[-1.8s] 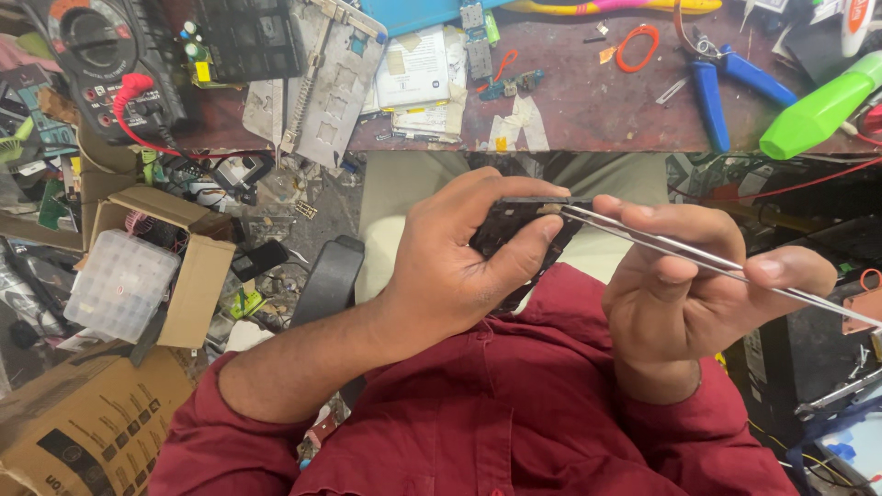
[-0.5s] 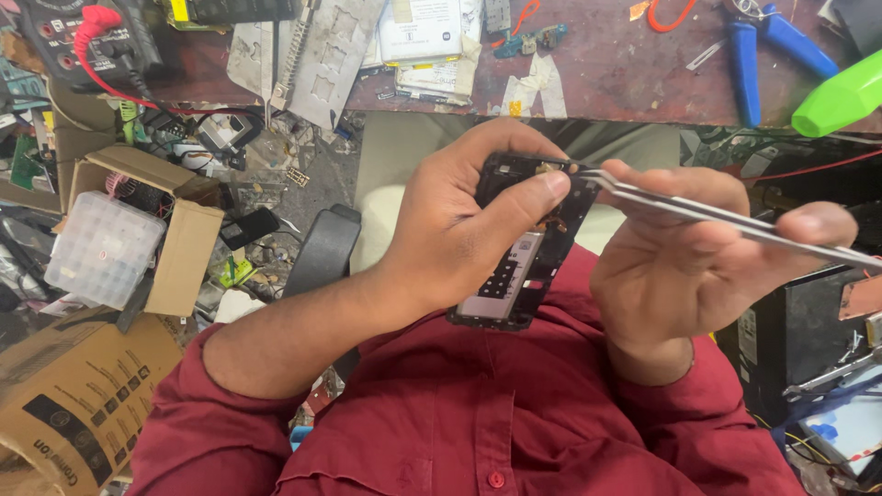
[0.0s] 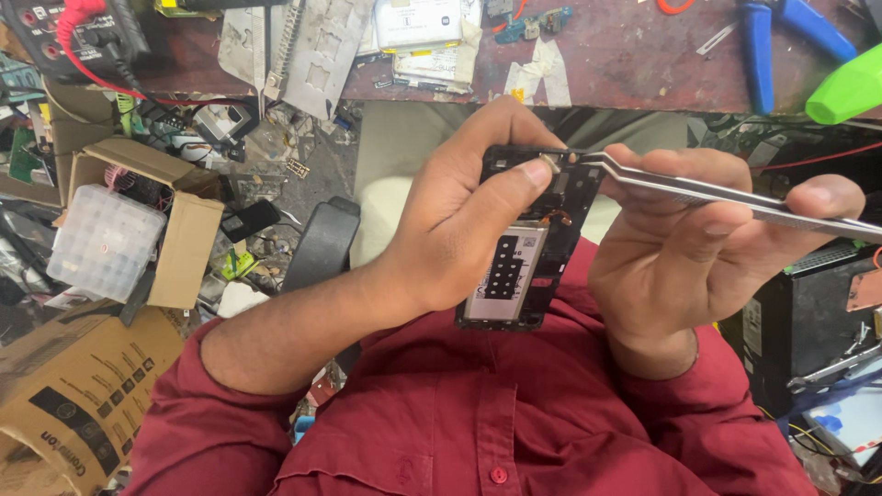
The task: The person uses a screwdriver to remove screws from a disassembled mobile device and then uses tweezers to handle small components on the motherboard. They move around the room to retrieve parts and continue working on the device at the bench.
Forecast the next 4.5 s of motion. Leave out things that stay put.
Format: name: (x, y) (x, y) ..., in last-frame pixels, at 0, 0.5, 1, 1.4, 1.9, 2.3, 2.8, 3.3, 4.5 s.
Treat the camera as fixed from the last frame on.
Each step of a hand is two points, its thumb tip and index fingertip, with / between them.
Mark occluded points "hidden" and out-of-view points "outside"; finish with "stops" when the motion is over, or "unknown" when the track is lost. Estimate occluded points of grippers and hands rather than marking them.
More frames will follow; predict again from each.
black phone chassis with white battery: (529, 240) (526, 243) (532, 255) (530, 247) (502, 230) (503, 210) (493, 126) (607, 95) (588, 76)
curved metal tweezers: (737, 201) (732, 203) (726, 203) (727, 209) (699, 189) (842, 169) (625, 142) (780, 84) (647, 117)
left hand: (534, 170)/(546, 180) (547, 174)/(544, 181) (565, 194)/(546, 181) (547, 187)/(540, 189) (518, 153)/(511, 165) (495, 123)/(495, 139) (403, 51)/(419, 60) (537, 124)/(522, 66) (522, 121)/(506, 65)
right hand: (725, 219)/(775, 191) (728, 222)/(772, 193) (724, 217)/(772, 191) (723, 222)/(773, 197) (660, 187)/(703, 168) (757, 174)/(756, 161) (553, 182)/(602, 169) (678, 100)/(734, 105) (600, 120)/(656, 121)

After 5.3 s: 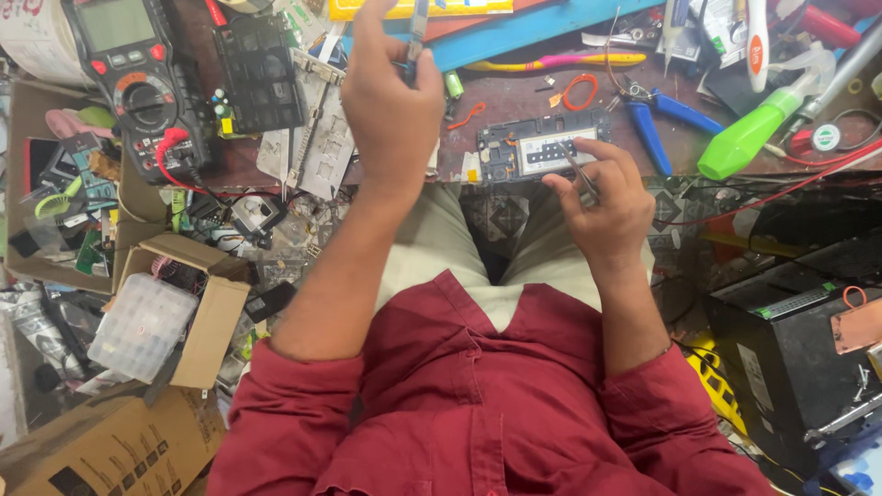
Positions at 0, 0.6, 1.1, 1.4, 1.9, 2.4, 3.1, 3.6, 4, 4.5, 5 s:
curved metal tweezers: (583, 176) (584, 180) (599, 183) (611, 169) (634, 152) (626, 170) (595, 200) (488, 222) (417, 236) (420, 228) hidden
blue phone motherboard: (416, 41) (394, 166) (471, 226) (464, 228) (406, 125) (423, 131) (448, 142) (461, 219) (465, 227) (465, 225) (448, 208)
left hand: (432, 42)/outside (409, 175)/(393, 156) (477, 232)/(462, 207) (470, 232)/(454, 207) (375, 105)/(353, 94) (393, 78)/(380, 84) (446, 173)/(413, 114) (452, 242)/(432, 188) (455, 249)/(437, 194) (453, 242)/(436, 193) (443, 226)/(419, 180)
right hand: (545, 176)/(582, 181) (546, 177)/(581, 186) (554, 178)/(581, 179) (582, 175)/(588, 184) (637, 156)/(636, 151) (582, 174)/(619, 165) (539, 208)/(575, 194) (445, 252)/(427, 238) (419, 291)/(405, 237) (414, 286)/(398, 235) (419, 284)/(398, 242)

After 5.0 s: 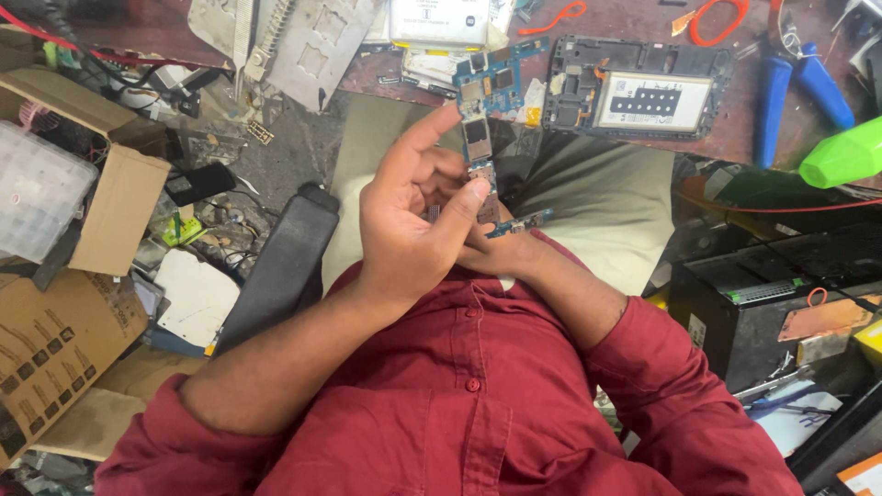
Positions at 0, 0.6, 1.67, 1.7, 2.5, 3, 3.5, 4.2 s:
blue phone motherboard: (481, 158) (485, 160) (488, 163) (488, 163) (481, 149) (443, 126) stops
left hand: (476, 189)/(454, 113) (481, 190)/(460, 113) (483, 193)/(465, 117) (483, 193)/(465, 117) (479, 177)/(458, 103) (446, 150)/(417, 72) (444, 138)/(429, 59) (446, 136)/(432, 56)
right hand: (418, 243)/(399, 185) (413, 240)/(396, 183) (414, 235)/(399, 177) (413, 236)/(399, 177) (419, 242)/(403, 187) (411, 240)/(408, 200) (414, 241)/(408, 204) (419, 238)/(412, 198)

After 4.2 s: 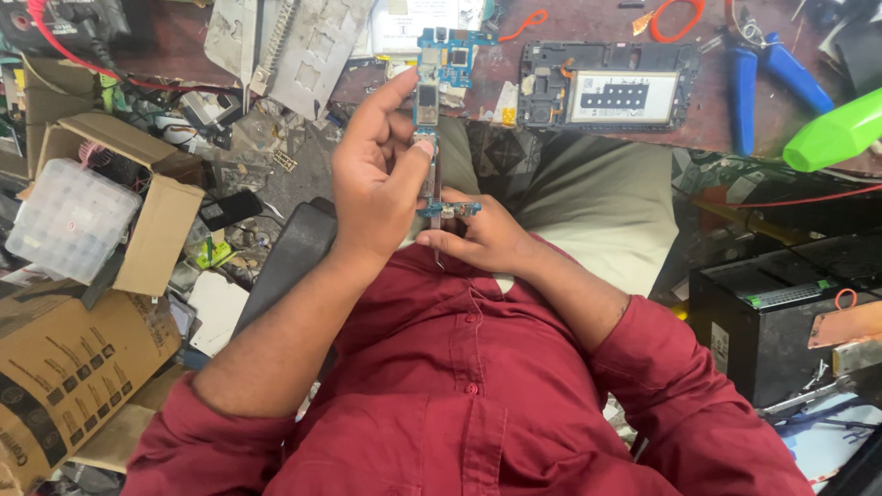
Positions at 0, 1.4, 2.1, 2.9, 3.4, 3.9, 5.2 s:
curved metal tweezers: (437, 223) (726, 149) (782, 16) (775, 22) (786, 21) (791, 30) outside
blue phone motherboard: (427, 124) (541, 142) (625, 55) (625, 48) (627, 59) (620, 57) (593, 59)
left hand: (428, 138)/(412, 67) (540, 156)/(528, 133) (500, 118)/(496, 68) (503, 123)/(506, 81) (504, 124)/(505, 80) (504, 122)/(507, 80) (492, 124)/(472, 121)
right hand: (413, 238)/(407, 201) (610, 184)/(673, 184) (701, 47)/(748, 29) (708, 29)/(746, 22) (719, 61)/(759, 28) (721, 63)/(766, 39) outside

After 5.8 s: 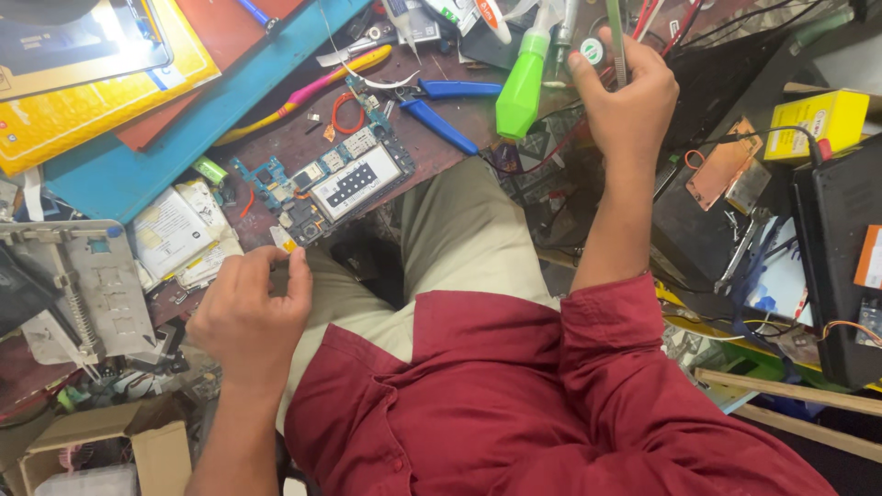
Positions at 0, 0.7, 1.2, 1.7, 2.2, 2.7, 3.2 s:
curved metal tweezers: (617, 41) (730, 124) (779, 179) (724, 130) (391, 156) (411, 227) (419, 201)
small spool of red wire: (590, 54) (646, 70) (783, 122) (740, 42) (330, 186) (327, 264) (350, 254)
left hand: (295, 250)/(278, 257) (483, 265)/(412, 185) (583, 262)/(586, 237) (369, 369)/(362, 345) (222, 360)/(218, 359) (317, 302)/(303, 248) (329, 295)/(341, 292)
right hand: (575, 55)/(607, 31) (644, 130)/(687, 58) (820, 199)/(804, 121) (791, 105)/(723, 87) (379, 194)/(335, 181) (358, 286)/(338, 231) (380, 263)/(349, 226)

